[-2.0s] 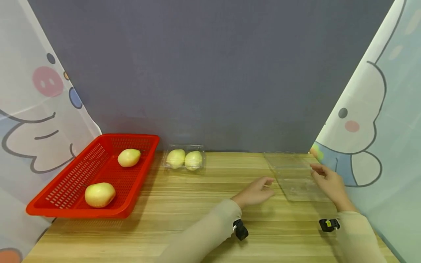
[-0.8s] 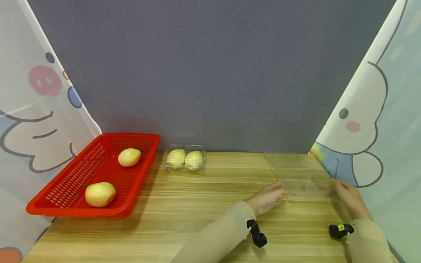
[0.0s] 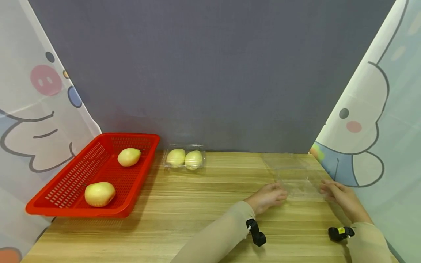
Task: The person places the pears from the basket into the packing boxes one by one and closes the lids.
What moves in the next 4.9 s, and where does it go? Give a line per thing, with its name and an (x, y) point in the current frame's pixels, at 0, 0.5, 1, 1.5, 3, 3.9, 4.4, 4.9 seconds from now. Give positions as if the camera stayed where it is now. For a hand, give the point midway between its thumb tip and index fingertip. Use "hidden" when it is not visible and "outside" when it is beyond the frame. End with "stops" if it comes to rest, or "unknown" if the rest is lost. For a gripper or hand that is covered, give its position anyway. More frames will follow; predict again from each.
clear plastic clamshell box: (296, 176) (292, 176) (286, 174) (277, 172) (243, 173) (232, 176) stops
left hand: (287, 190) (285, 187) (278, 185) (267, 185) (224, 187) (211, 188) stops
right hand: (331, 185) (325, 184) (321, 181) (311, 181) (270, 183) (257, 186) (256, 185) (256, 182)

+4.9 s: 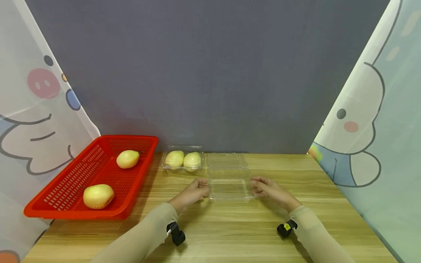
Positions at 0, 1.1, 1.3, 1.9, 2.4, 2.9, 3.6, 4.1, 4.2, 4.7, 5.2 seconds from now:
left hand: (208, 189) (206, 188) (205, 183) (199, 173) (190, 170) (172, 160) (149, 150) (137, 151) (134, 152) (130, 153) (128, 153)

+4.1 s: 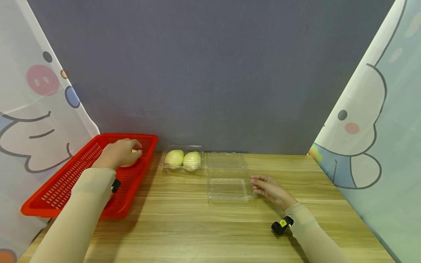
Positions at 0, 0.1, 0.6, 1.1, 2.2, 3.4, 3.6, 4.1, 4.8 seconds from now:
left hand: (136, 150) (134, 151) (130, 152) (128, 152) (127, 156) (125, 166) stops

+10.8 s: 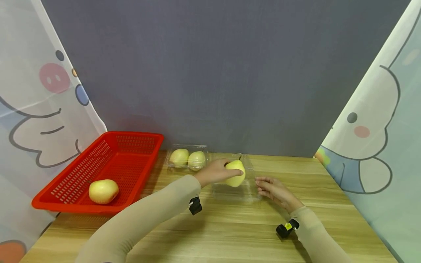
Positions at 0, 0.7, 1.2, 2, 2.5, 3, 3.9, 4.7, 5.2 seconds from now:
yellow pear: (234, 173) (240, 176) (244, 181) (245, 184) stops
left hand: (239, 170) (245, 177) (249, 182) (250, 187) (250, 186) (251, 188) (246, 177) (239, 169) (226, 161)

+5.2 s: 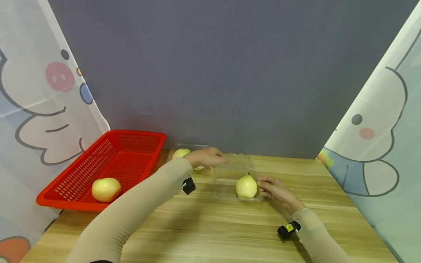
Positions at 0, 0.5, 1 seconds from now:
left hand: (228, 162) (209, 156) unknown

